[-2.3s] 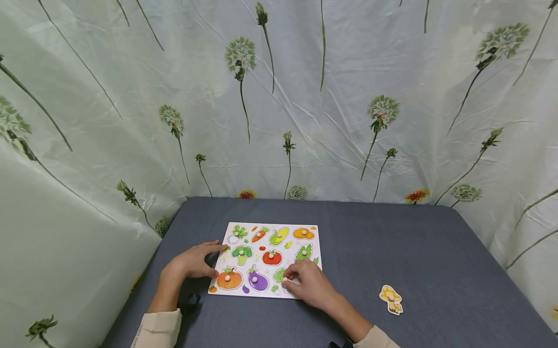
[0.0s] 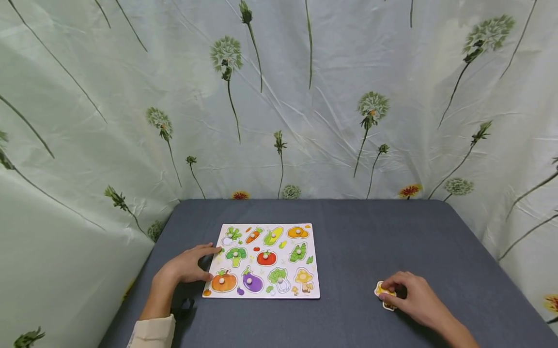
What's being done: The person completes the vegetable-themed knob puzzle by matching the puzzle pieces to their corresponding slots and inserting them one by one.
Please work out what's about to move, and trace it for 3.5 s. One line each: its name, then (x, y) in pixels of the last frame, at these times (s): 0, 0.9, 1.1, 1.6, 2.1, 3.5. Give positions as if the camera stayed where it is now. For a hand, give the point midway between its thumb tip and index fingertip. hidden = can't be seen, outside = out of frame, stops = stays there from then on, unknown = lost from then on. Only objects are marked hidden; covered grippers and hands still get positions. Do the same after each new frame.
yellow mushroom puzzle piece: (385, 295) (374, 284) (363, 276) (334, 268) (316, 270) (303, 280)
right hand: (379, 295) (371, 287) (359, 280) (332, 270) (314, 273) (301, 283)

